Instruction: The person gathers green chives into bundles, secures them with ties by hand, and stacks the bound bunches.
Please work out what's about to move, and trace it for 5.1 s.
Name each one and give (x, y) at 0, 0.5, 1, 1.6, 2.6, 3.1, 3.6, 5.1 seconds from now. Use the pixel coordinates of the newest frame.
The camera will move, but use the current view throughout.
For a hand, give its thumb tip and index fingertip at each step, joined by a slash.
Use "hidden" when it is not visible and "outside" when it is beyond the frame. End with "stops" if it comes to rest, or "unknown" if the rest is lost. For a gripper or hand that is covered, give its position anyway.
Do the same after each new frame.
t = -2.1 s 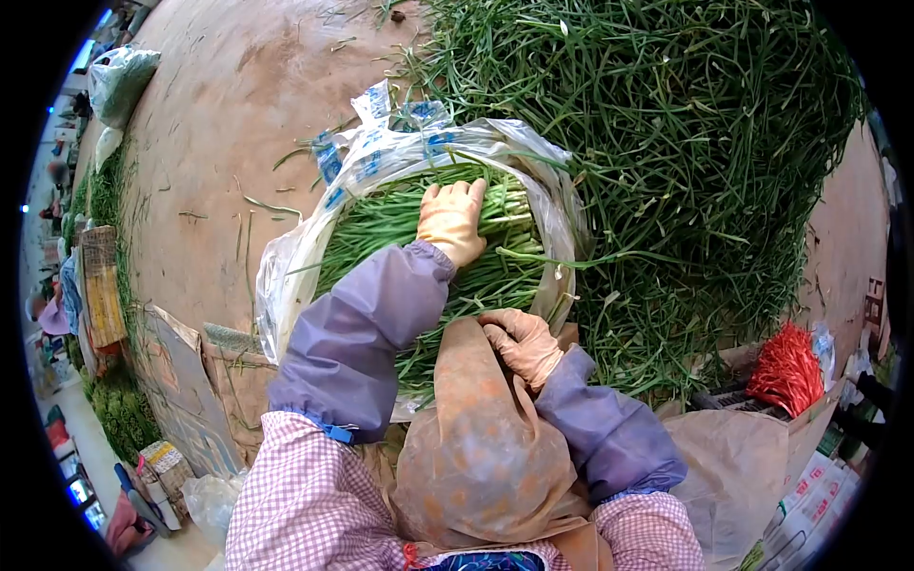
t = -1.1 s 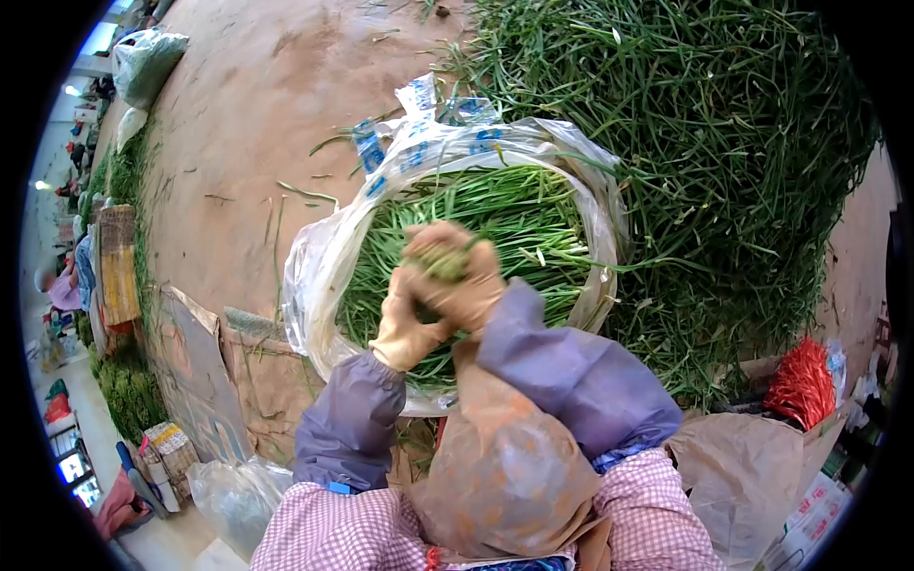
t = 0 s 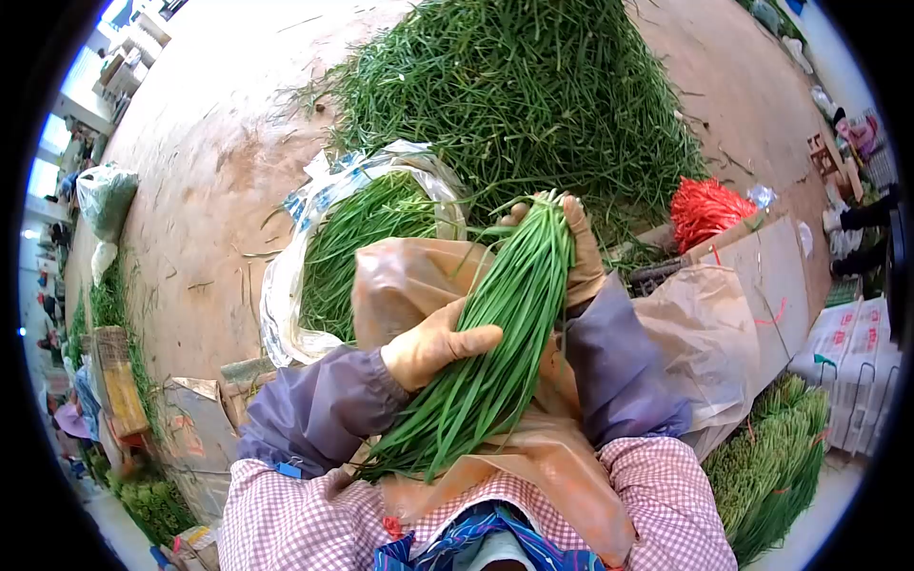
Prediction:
bunch of green chives: (497, 331) (494, 327) (562, 229) (433, 279) (446, 316) (453, 316) (446, 313) (454, 308)
left hand: (500, 331)/(527, 308) (547, 282)/(536, 294) (587, 285)/(572, 270) (386, 375)/(388, 323) (400, 402)/(398, 318) (396, 399)/(395, 316) (407, 397)/(394, 331) (415, 398)/(395, 336)
right hand: (574, 195)/(532, 204) (536, 262)/(497, 276) (569, 207)/(564, 200) (538, 189)/(532, 192) (557, 281)/(577, 192) (646, 182)/(631, 186) (582, 253)/(574, 248) (552, 272)/(556, 265)

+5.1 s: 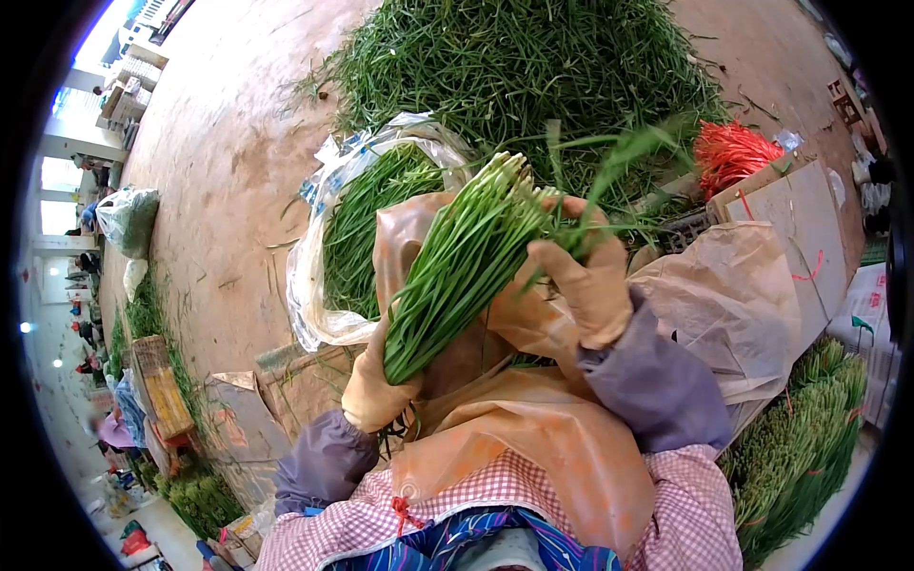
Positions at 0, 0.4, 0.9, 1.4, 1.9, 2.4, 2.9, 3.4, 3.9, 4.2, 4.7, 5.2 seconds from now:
bunch of green chives: (454, 274) (456, 274) (459, 274) (464, 275) (464, 281) (475, 290) (473, 298) (477, 309) (477, 322) (486, 312) (469, 313) (442, 295)
left hand: (419, 370)/(394, 308) (415, 368)/(391, 303) (413, 368)/(398, 300) (416, 369)/(400, 299) (414, 370)/(404, 307) (389, 348)/(406, 304) (402, 357)/(429, 315) (404, 356)/(440, 323) (398, 367)/(415, 312) (405, 364)/(410, 309) (399, 367)/(405, 317) (372, 346)/(365, 300)
right hand: (543, 225)/(548, 217) (629, 171)/(632, 164) (628, 137)/(621, 138) (544, 176)/(548, 165) (519, 215)/(510, 191) (763, 137)/(741, 111) (544, 231)/(556, 220) (519, 234)/(524, 172) (591, 149)/(578, 159) (654, 203)/(667, 169) (536, 269)/(540, 237) (530, 231)/(527, 218)

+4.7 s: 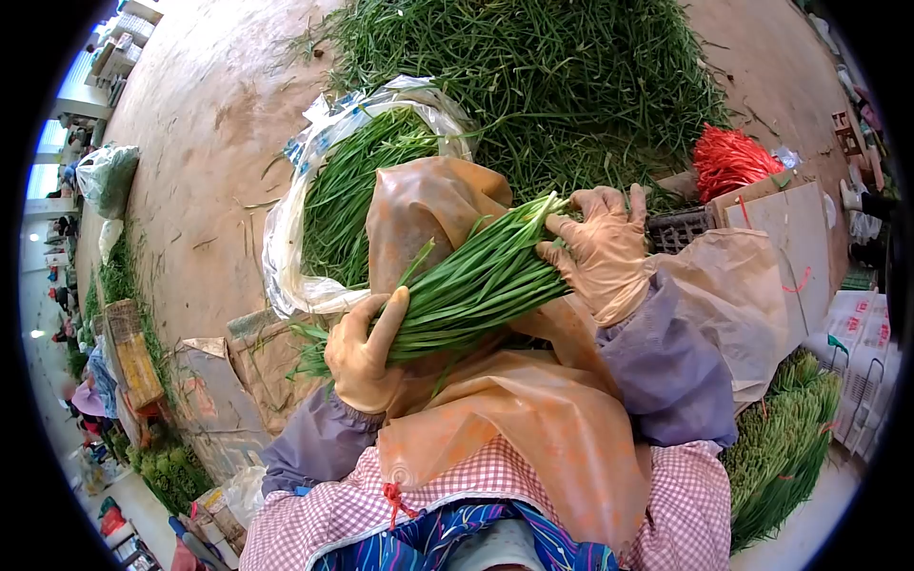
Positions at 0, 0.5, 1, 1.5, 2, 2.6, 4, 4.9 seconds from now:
bunch of green chives: (468, 288) (448, 267) (476, 249) (472, 252) (477, 257) (486, 249) (506, 299) (491, 324)
left hand: (387, 343)/(401, 289) (362, 319)/(362, 268) (383, 320)/(394, 261) (384, 313)/(396, 265) (385, 313)/(394, 263) (387, 318)/(394, 262) (529, 212)/(541, 183) (545, 207)/(543, 192)
right hand: (541, 249)/(549, 215) (547, 208)/(549, 194) (695, 157)/(694, 167) (556, 191)/(558, 159) (598, 155)/(598, 158) (623, 253)/(555, 210) (555, 222)/(544, 170) (562, 238)/(539, 182)

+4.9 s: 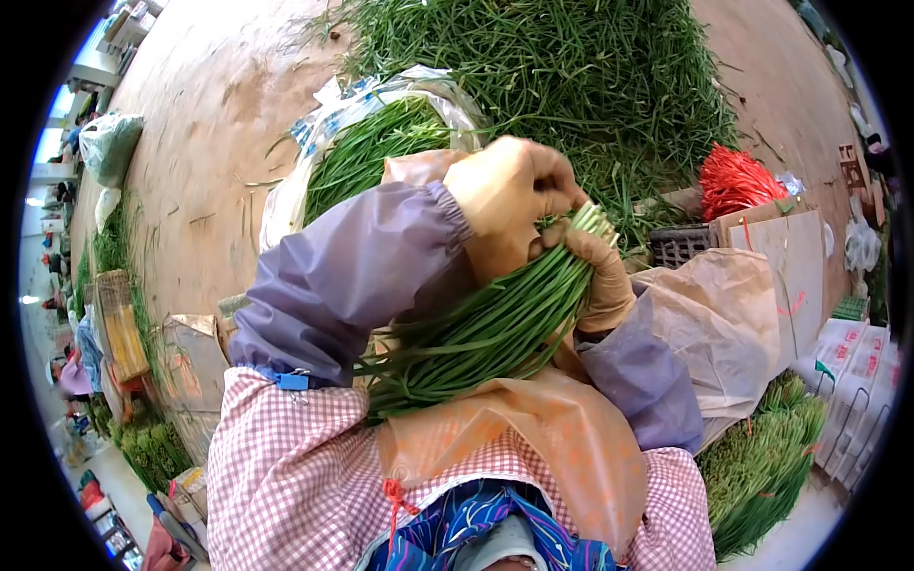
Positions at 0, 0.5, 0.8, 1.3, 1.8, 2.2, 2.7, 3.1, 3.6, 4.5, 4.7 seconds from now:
bunch of green chives: (500, 321) (717, 146) (688, 198) (699, 195) (670, 205) (665, 200) (662, 243) (638, 240) (633, 219) (673, 244) (685, 255)
left hand: (562, 209)/(561, 194) (513, 301)/(512, 290) (593, 217)/(602, 195) (523, 259)/(529, 255) (629, 286)/(635, 276) (670, 273)/(702, 251) (745, 219)/(733, 198) (682, 212)/(685, 211) (662, 186)/(664, 184) (678, 273)/(690, 236) (677, 293)/(694, 261)
right hand: (579, 241)/(558, 184) (813, 143)/(814, 139) (786, 158)/(789, 151) (826, 208)/(820, 202) (793, 220)/(787, 212) (774, 215)/(769, 211) (769, 156)/(758, 156) (716, 136)/(695, 144) (658, 240)/(657, 208) (693, 289)/(664, 286) (708, 314)/(668, 313)

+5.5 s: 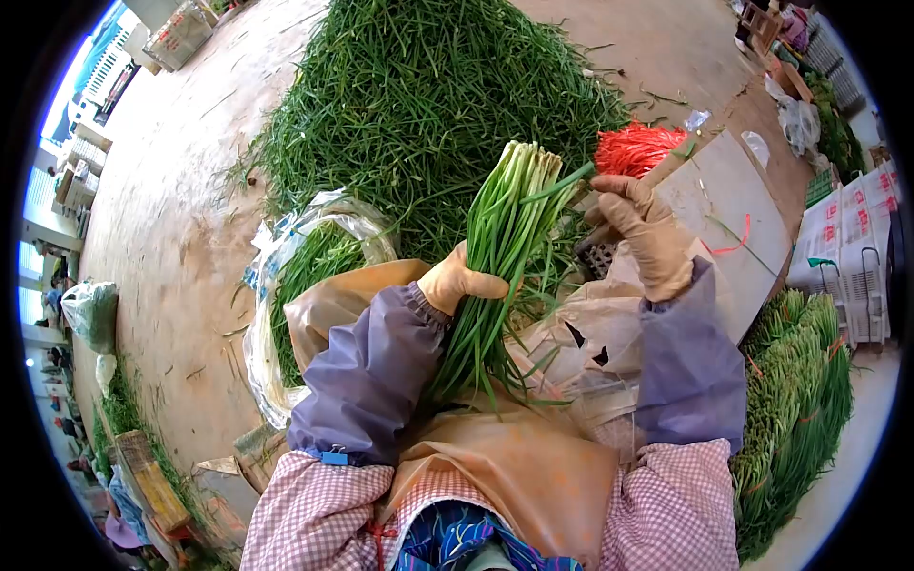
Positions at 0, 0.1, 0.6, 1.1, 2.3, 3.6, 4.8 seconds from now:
bunch of green chives: (497, 260) (502, 258) (501, 257) (468, 246) (474, 240) (733, 242) (725, 212)
left hand: (506, 292)/(519, 267) (513, 289)/(524, 264) (512, 286)/(525, 258) (452, 199)/(454, 169) (448, 177)/(457, 174) (337, 257)/(342, 240) (324, 251)/(311, 238)
right hand: (593, 206)/(599, 178) (582, 199)/(577, 171) (586, 220)/(591, 215) (637, 171)/(617, 156) (594, 183)/(579, 171) (720, 252)/(739, 224) (335, 233)/(332, 227)

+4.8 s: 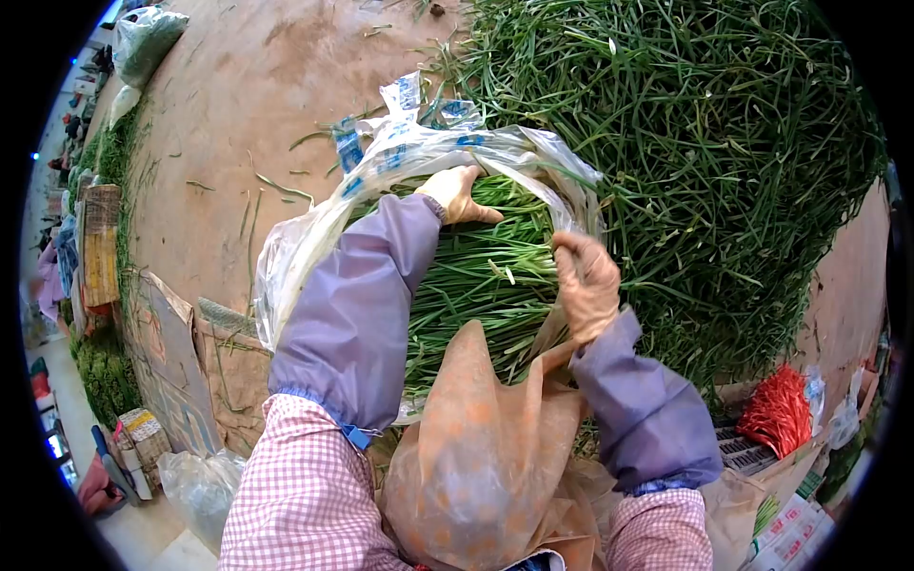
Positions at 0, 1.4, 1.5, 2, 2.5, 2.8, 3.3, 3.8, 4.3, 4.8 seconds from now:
bunch of green chives: (478, 207) (427, 230) (404, 227) (380, 283) (418, 284) (666, 327) outside outside (714, 549) hidden
left hand: (497, 222)/(484, 174) (449, 252)/(439, 200) (426, 249)/(415, 197) (399, 300)/(384, 242) (420, 354)/(378, 252) (383, 334)/(371, 252) unknown
right hand: (557, 253)/(559, 237) (615, 258)/(621, 243) (585, 276)/(593, 257) (370, 309)/(363, 217) (387, 286)/(410, 258) (870, 312)/(871, 251) unknown

